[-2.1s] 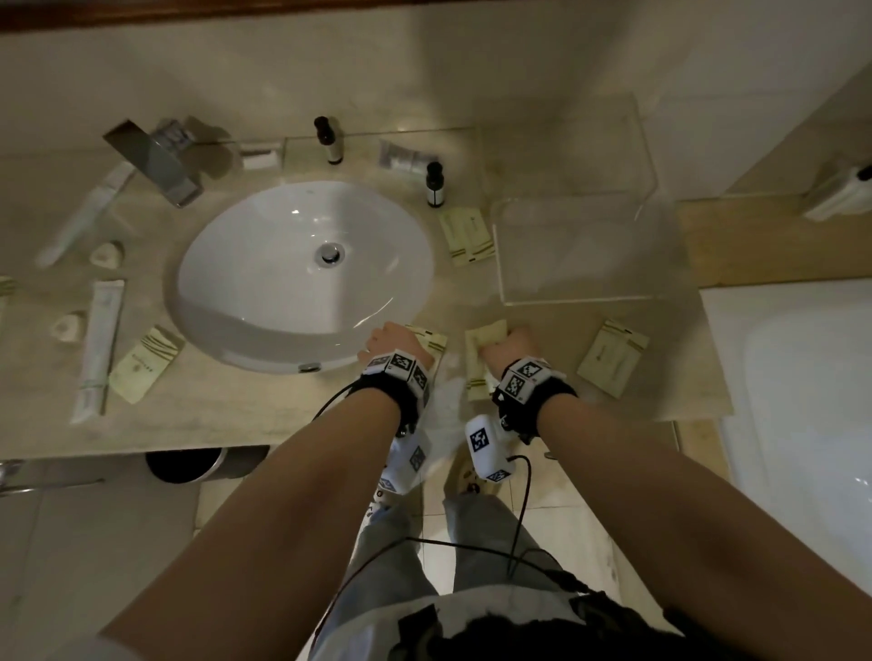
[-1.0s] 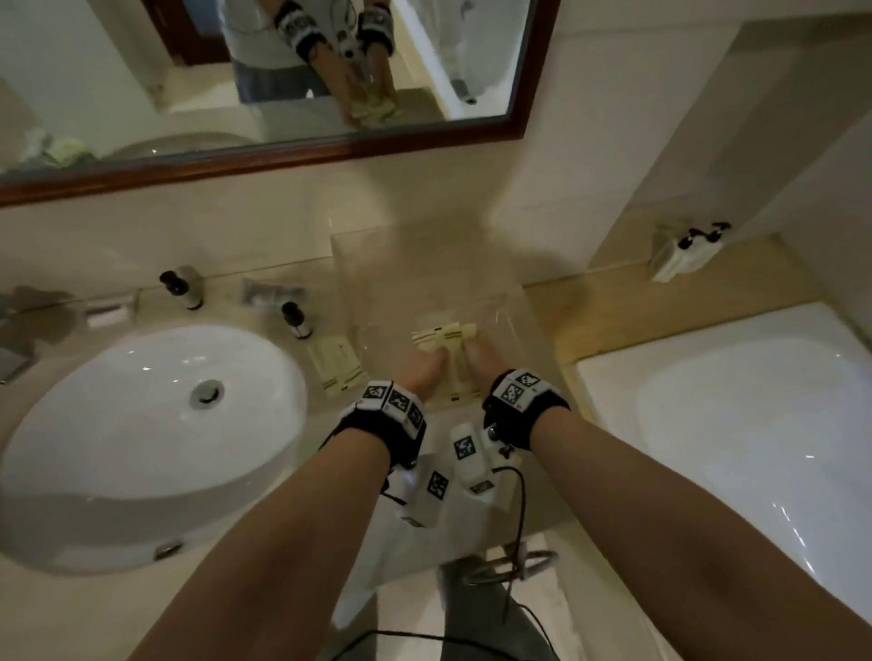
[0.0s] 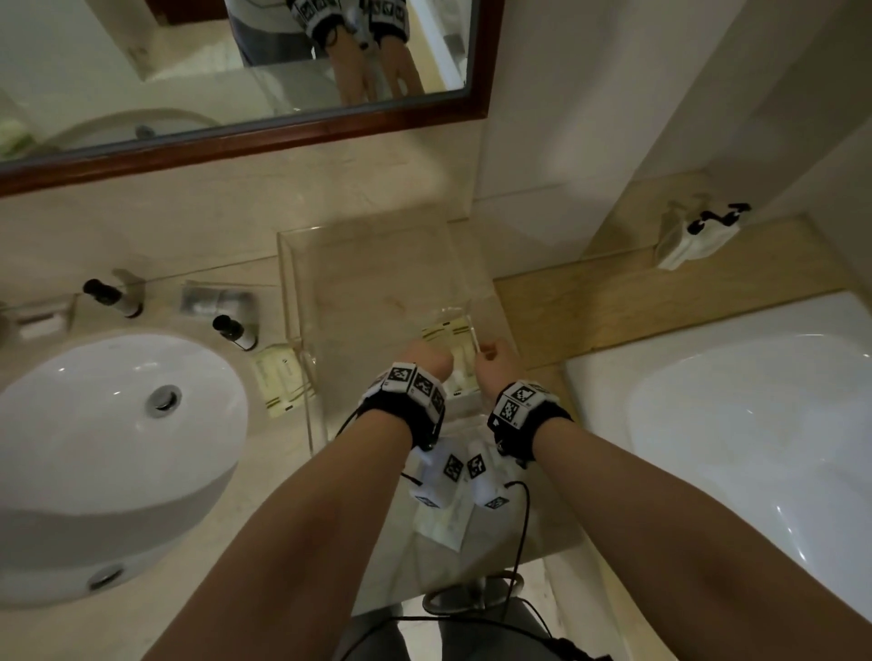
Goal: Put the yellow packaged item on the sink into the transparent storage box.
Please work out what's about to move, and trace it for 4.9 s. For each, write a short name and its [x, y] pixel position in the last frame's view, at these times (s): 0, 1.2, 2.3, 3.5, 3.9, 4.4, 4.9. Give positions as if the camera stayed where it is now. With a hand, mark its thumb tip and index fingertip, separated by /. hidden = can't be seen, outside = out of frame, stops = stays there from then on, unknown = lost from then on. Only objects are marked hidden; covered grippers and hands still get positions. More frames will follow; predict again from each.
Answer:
yellow striped sachet: [282, 379] [281, 381] [370, 391] hidden [222, 460] hidden hidden
yellow striped sachet: [444, 519] [448, 499] [456, 355] stops
yellow striped sachet: hidden hidden hidden hidden outside [288, 384] [406, 380]
left hand: [436, 360]/[440, 375] [289, 379]/[255, 382] [361, 375]/[373, 370] outside outside [271, 386]/[268, 390] [391, 383]/[361, 378]
right hand: [482, 352]/[478, 349] [437, 488]/[456, 446] [400, 343]/[402, 348] outside outside [321, 370]/[324, 370] [417, 384]/[435, 349]

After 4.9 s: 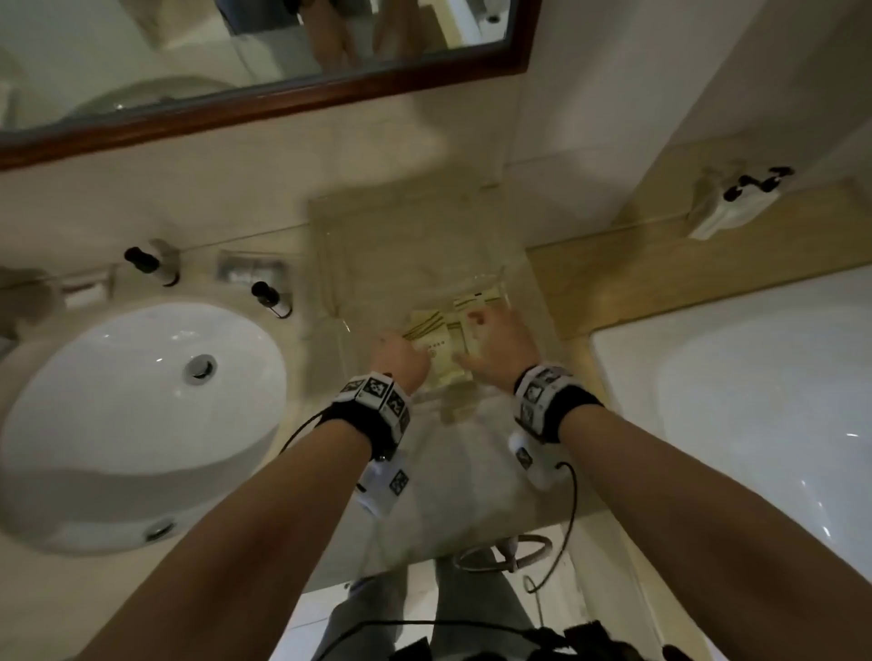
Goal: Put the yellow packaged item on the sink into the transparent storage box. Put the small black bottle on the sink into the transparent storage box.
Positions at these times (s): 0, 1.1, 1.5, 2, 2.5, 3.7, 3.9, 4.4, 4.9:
yellow striped sachet: [440, 346] [458, 330] stops
small black-capped bottle: [271, 300] [266, 299] [286, 301] [305, 280] [409, 322] hidden hidden hidden [380, 344]
small black-capped bottle: [151, 266] [151, 266] [150, 267] [174, 259] [387, 356] hidden hidden hidden [390, 364]
small round soap: outside outside outside outside outside outside outside outside [67, 423]
small round soap: outside outside outside outside outside outside outside outside [128, 399]
left hand: [425, 349]/[394, 345] [147, 366]/[163, 376] [137, 275]/[113, 255] [181, 242]/[173, 249] [376, 351]/[372, 344] outside outside outside [81, 435]/[84, 396]
right hand: [453, 349]/[469, 315] [220, 304]/[238, 287] [251, 305]/[274, 294] [279, 278]/[291, 276] [408, 326]/[413, 318] outside outside outside [106, 417]/[121, 392]

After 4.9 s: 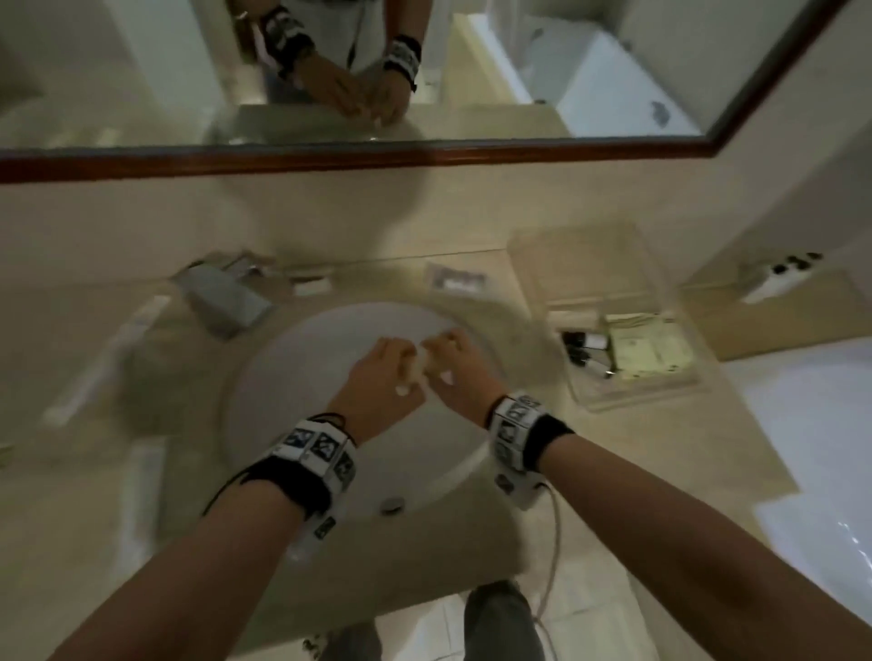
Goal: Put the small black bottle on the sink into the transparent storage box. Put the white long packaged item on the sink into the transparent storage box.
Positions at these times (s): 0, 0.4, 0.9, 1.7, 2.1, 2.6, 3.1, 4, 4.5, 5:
small round soap: [407, 376] [588, 320] hidden hidden hidden hidden hidden hidden hidden hidden
small round soap: [433, 365] [616, 322] hidden hidden hidden hidden hidden hidden hidden hidden
long white packet: [139, 507] [139, 507] [139, 507] [139, 507] [139, 507] [139, 507] [139, 507] [85, 550] [78, 405] [101, 387]
clear packet with grey tube: [459, 282] [459, 282] [459, 282] [459, 282] [452, 279] [295, 366] [141, 422] [159, 415] stops
left hand: [420, 388]/[413, 356] [591, 344]/[590, 325] [580, 335]/[589, 317] [419, 323]/[413, 315] [312, 336]/[314, 335] [192, 391]/[199, 387] outside outside outside [4, 506]/outside
right hand: [429, 376]/[429, 358] [615, 326]/[625, 320] [598, 327]/[600, 329] [494, 292]/[489, 276] [473, 292]/[468, 277] [313, 359]/[310, 354] [162, 442]/[157, 417] [94, 515]/[95, 511] [87, 367]/[82, 373] [112, 371]/[95, 359]

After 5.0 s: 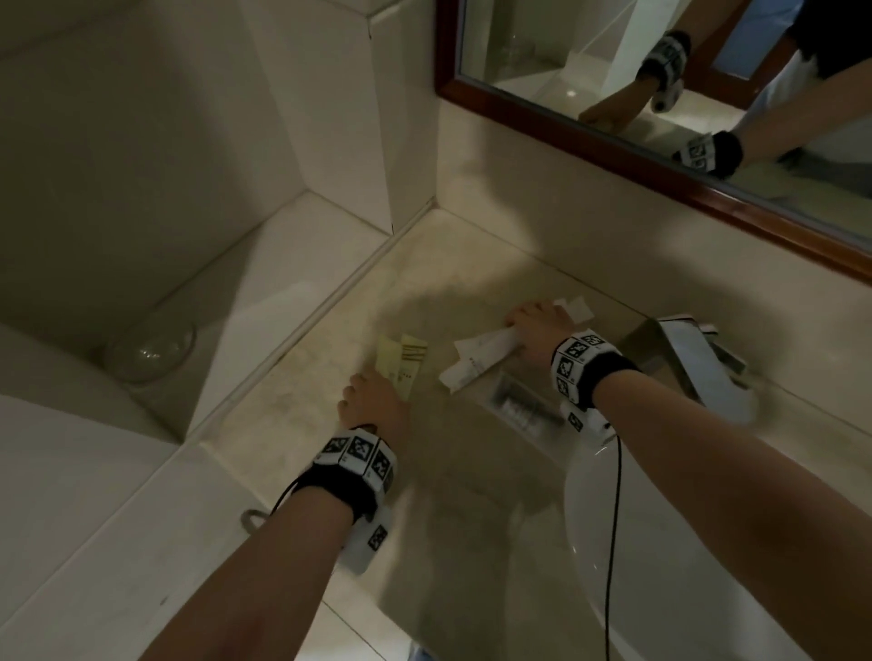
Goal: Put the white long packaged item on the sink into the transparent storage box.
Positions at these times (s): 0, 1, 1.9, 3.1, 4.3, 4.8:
long white packet: [499, 350] [808, 594] outside outside outside outside
long white packet: [515, 331] [789, 565] outside outside stops
long yellow packet: [387, 368] [762, 659] outside outside outside outside
long yellow packet: [405, 376] outside outside outside outside outside
left hand: [405, 400]/[367, 378] outside/[788, 645] outside outside outside outside
right hand: [517, 345]/[507, 323] [798, 648]/[795, 594] outside outside outside outside

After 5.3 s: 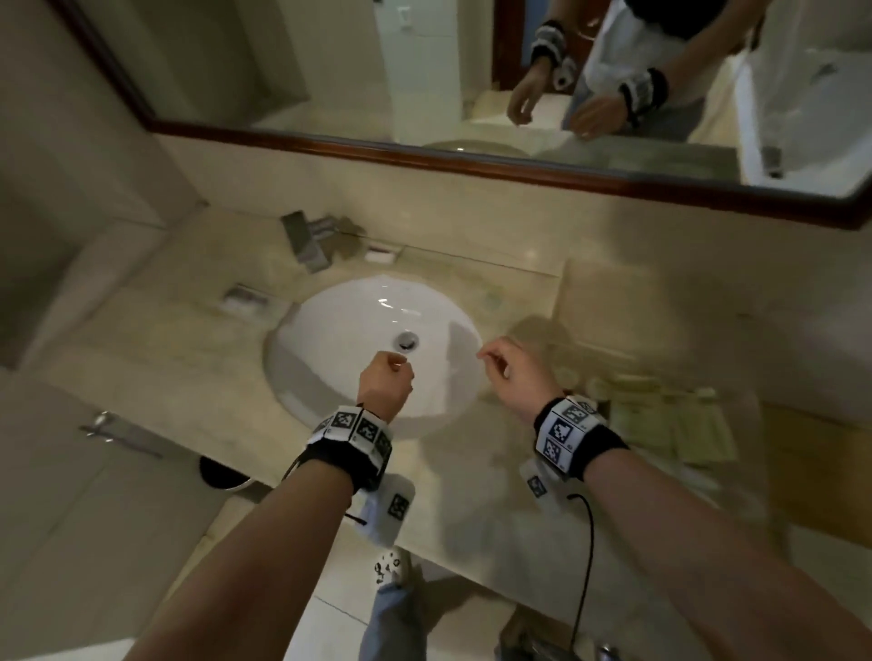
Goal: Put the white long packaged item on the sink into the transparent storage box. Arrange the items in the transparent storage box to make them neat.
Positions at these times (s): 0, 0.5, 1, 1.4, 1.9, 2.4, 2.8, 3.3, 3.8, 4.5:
long white packet: hidden hidden hidden hidden hidden hidden [621, 444] [621, 444] [621, 444] [641, 450]
long white packet: hidden hidden hidden hidden hidden hidden [621, 454] [621, 454] [621, 454] [648, 464]
clear packet with grey tube: [249, 301] [249, 301] [264, 303] [295, 286] [497, 330] [622, 400] [612, 410] [600, 396] stops
small clear packet of cotton swabs: [381, 253] [381, 253] [379, 254] [384, 244] [555, 294] [662, 394] [647, 398] [667, 409] stops
left hand: [405, 366]/[405, 362] [238, 308]/[245, 314] [250, 295]/[257, 290] [291, 284]/[292, 289] [499, 331]/[492, 335] [620, 411]/[618, 383] [595, 415]/[616, 392] [511, 356]/[519, 369] [569, 420]/[570, 418] [597, 442]/[575, 429]
right hand: [487, 359]/[479, 358] [339, 278]/[340, 283] [378, 265]/[389, 249] [388, 250]/[393, 244] [553, 307]/[557, 298] [646, 405]/[660, 392] [654, 413]/[648, 398] [718, 408]/[697, 413] [707, 440]/[702, 446] [674, 464]/[671, 461]

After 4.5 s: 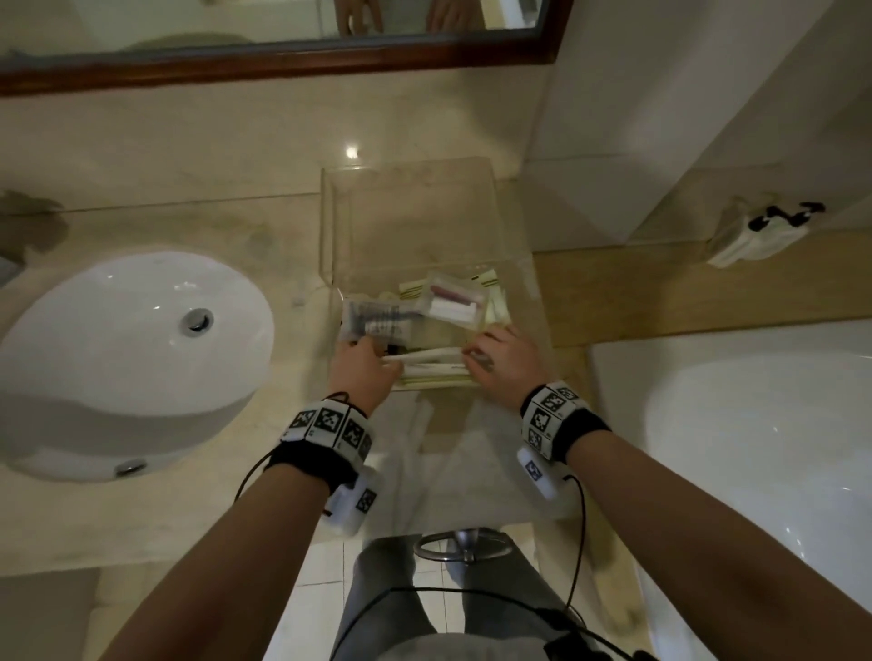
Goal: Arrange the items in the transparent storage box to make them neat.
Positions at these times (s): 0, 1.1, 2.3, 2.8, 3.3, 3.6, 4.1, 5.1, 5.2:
long white packet: [429, 356] [413, 362] [456, 320] stops
clear packet with grey tube: [381, 320] [381, 320] [381, 320] [381, 320] [381, 320] [381, 320] [381, 320] [410, 314] [404, 310]
small clear packet of cotton swabs: [452, 303] [452, 303] [453, 306] [451, 305] [456, 304] [450, 296] [473, 303] [462, 298] [457, 295]
left hand: [399, 361]/[381, 354] [398, 364]/[370, 354] [448, 307]/[422, 287] [443, 301]/[425, 281] [436, 310]/[418, 294] [426, 299]/[416, 291] [461, 303]/[454, 291] [412, 316]/[414, 308] [405, 305]/[410, 301]
right hand: [466, 353]/[467, 350] [456, 356]/[460, 354] [492, 317]/[493, 302] [476, 306]/[501, 306] [487, 305]/[491, 303] [471, 295]/[485, 293] [489, 297]/[497, 290] [466, 292]/[466, 276] [464, 297]/[461, 284]

